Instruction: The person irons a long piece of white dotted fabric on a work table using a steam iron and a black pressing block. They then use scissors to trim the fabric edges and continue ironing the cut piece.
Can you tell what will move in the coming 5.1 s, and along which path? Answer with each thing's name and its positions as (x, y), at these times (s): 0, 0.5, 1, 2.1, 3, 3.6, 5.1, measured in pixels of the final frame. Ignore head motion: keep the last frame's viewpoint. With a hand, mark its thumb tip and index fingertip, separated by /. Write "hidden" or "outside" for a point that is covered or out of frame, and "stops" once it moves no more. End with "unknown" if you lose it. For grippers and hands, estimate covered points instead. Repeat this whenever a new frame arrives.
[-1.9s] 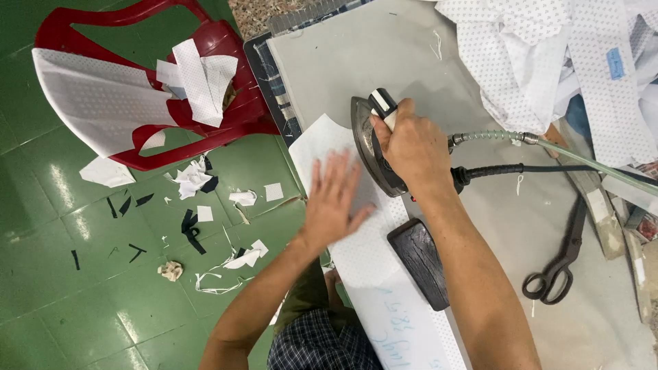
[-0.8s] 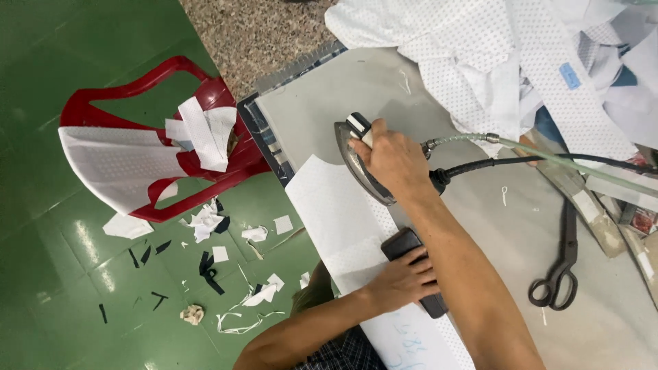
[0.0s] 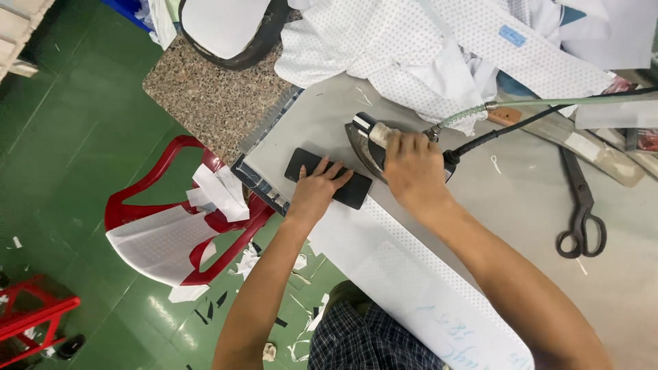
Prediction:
steam iron: (385, 154) (382, 153) (376, 228) (483, 329) outside outside outside
black pressing block: (328, 179) (324, 160) (327, 156) (363, 171) (573, 236) (568, 230) (568, 230)
long white dotted fabric panel with pocket: (424, 292) (424, 292) (424, 292) (424, 292) (424, 292) (447, 319) (441, 350)
left hand: (325, 201)/(350, 175) (319, 180)/(346, 159) (322, 178)/(352, 159) (357, 190)/(377, 165) (556, 251)/(590, 237) (369, 207)/(372, 185) (362, 243)/(360, 237)
right hand: (392, 173)/(399, 138) (373, 138)/(385, 119) (366, 221)/(397, 213) (489, 322)/(508, 327) outside (473, 310)/(502, 311) outside

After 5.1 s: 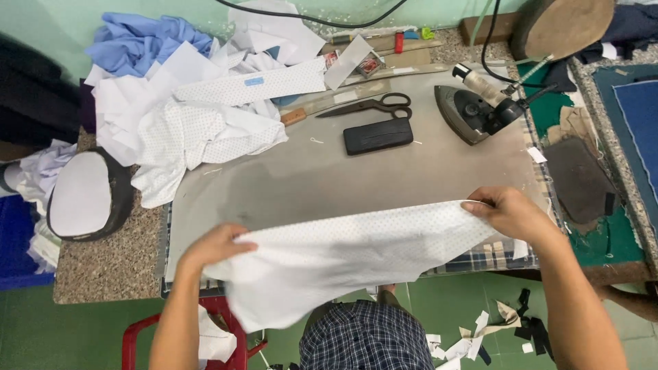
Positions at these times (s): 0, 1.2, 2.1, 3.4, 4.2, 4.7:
steam iron: (475, 111) (475, 111) (475, 111) (475, 111) (473, 116) (480, 133)
long white dotted fabric panel with pocket: (350, 257) (368, 235) (337, 242) (345, 243) stops
left hand: (257, 246)/(258, 246) (306, 270)/(285, 250) (275, 250)/(255, 229) (284, 232)/(265, 215) (326, 183)/(309, 164) (396, 155)/(377, 131)
right hand: (464, 205)/(468, 212) (444, 229)/(461, 213) (394, 227)/(403, 208) (372, 234)/(373, 214) (466, 103)/(480, 95) (472, 121)/(485, 117)

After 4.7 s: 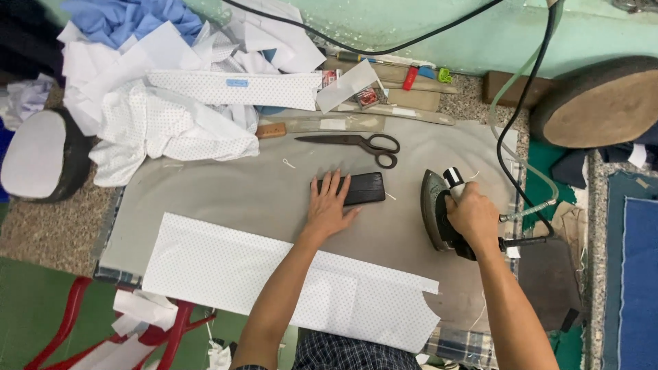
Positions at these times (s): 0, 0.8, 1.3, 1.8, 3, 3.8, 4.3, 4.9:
steam iron: (454, 214) (458, 225) (459, 225) (457, 203) (234, 244) (226, 243) (201, 235) (200, 236)
black pressing block: (349, 189) (421, 298) (425, 306) (371, 288) stops
left hand: (361, 208)/(350, 176) (436, 311)/(416, 286) (441, 323)/(418, 285) (288, 282)/(278, 256) (196, 241)/(184, 221) (184, 236)/(169, 216) (179, 233)/(163, 213) (179, 233)/(165, 213)
right hand: (449, 199)/(466, 198) (446, 195)/(459, 190) (444, 232)/(468, 193) (462, 181)/(478, 183) (241, 241)/(249, 225) (232, 244)/(240, 220) (202, 234)/(220, 219) (197, 233)/(219, 217)

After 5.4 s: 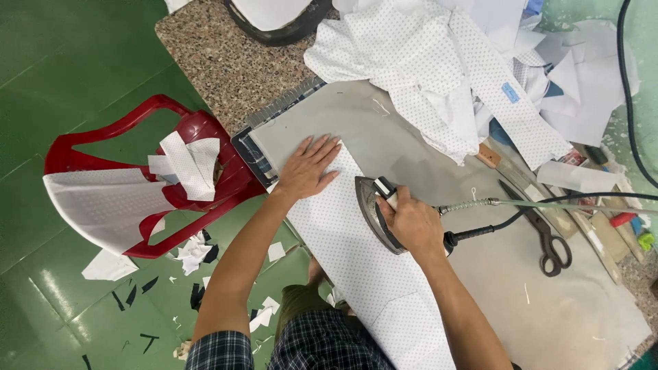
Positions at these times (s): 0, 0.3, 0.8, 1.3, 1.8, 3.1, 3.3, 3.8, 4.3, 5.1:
steam iron: (388, 214) (392, 220) (398, 231) (390, 221) (390, 223) (391, 222) (425, 247) (491, 279) stops
black pressing block: outside outside outside outside outside outside outside outside outside (422, 316)
left hand: (340, 172)/(342, 146) (280, 167)/(264, 139) (284, 263)/(284, 237) (344, 193)/(340, 166) (337, 188)/(330, 162) (333, 180)/(333, 159) (332, 179)/(333, 158) (455, 334)/(466, 324) outside (411, 327)/(424, 292)
right hand: (379, 203)/(399, 199) (380, 205)/(400, 203) (396, 234)/(410, 207) (387, 214)/(403, 198) (382, 210)/(399, 200) (380, 208)/(398, 209) (414, 237)/(433, 238) (490, 279)/(506, 260) (486, 266)/(508, 258) (488, 263)/(502, 248)

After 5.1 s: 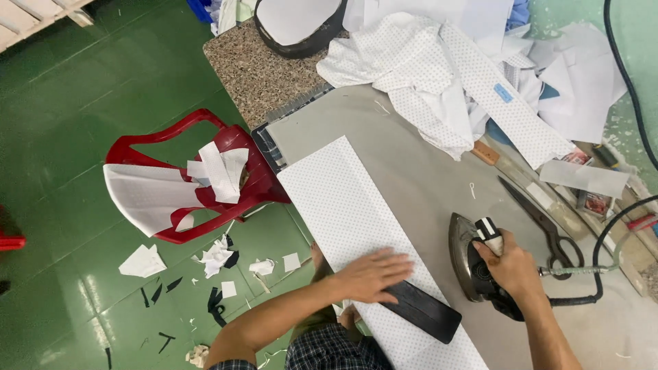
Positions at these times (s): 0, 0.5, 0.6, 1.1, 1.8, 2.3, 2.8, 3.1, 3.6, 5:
steam iron: (481, 259) (381, 210) (378, 206) (376, 191) (380, 192) (366, 177) (361, 162) (362, 161) (363, 163) (348, 137)
black pressing block: (417, 307) (418, 308) (418, 308) (418, 308) (418, 308) (418, 308) (418, 308) (418, 308) (423, 304) (398, 224)
left hand: (398, 304)/(414, 274) (346, 176)/(346, 152) (343, 171)/(344, 149) (339, 164)/(339, 142) (338, 163)/(337, 140) (337, 162)/(337, 140) (337, 159)/(331, 135) (334, 157)/(327, 132) (410, 314)/(428, 294) (388, 239)/(414, 214)
right hand: (477, 245)/(496, 234) (373, 198)/(389, 185) (368, 193)/(387, 185) (369, 178)/(390, 178) (418, 226)/(402, 193) (356, 160)/(374, 150) (351, 143)/(371, 138) (354, 142)/(370, 134) (352, 141)/(370, 143) (337, 120)/(359, 117)

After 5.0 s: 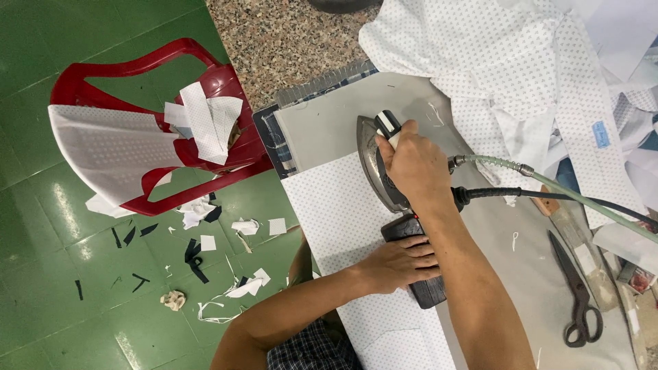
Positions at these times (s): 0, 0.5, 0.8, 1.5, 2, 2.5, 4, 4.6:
steam iron: (389, 164) (388, 163) (386, 161) (454, 167) (445, 272) (443, 328) outside outside
black pressing block: (416, 261) (416, 260) (415, 259) (382, 183) (380, 170) (395, 215) hidden hidden
left hand: (405, 287)/(444, 271) (404, 287)/(441, 271) (402, 287)/(440, 271) (369, 201)/(400, 193) (356, 179)/(396, 171) outside outside outside
right hand: (378, 139)/(409, 138) (378, 137)/(405, 138) (376, 135)/(403, 137) (456, 143)/(473, 145) (436, 267)/(457, 263) (434, 309)/(453, 310) outside outside

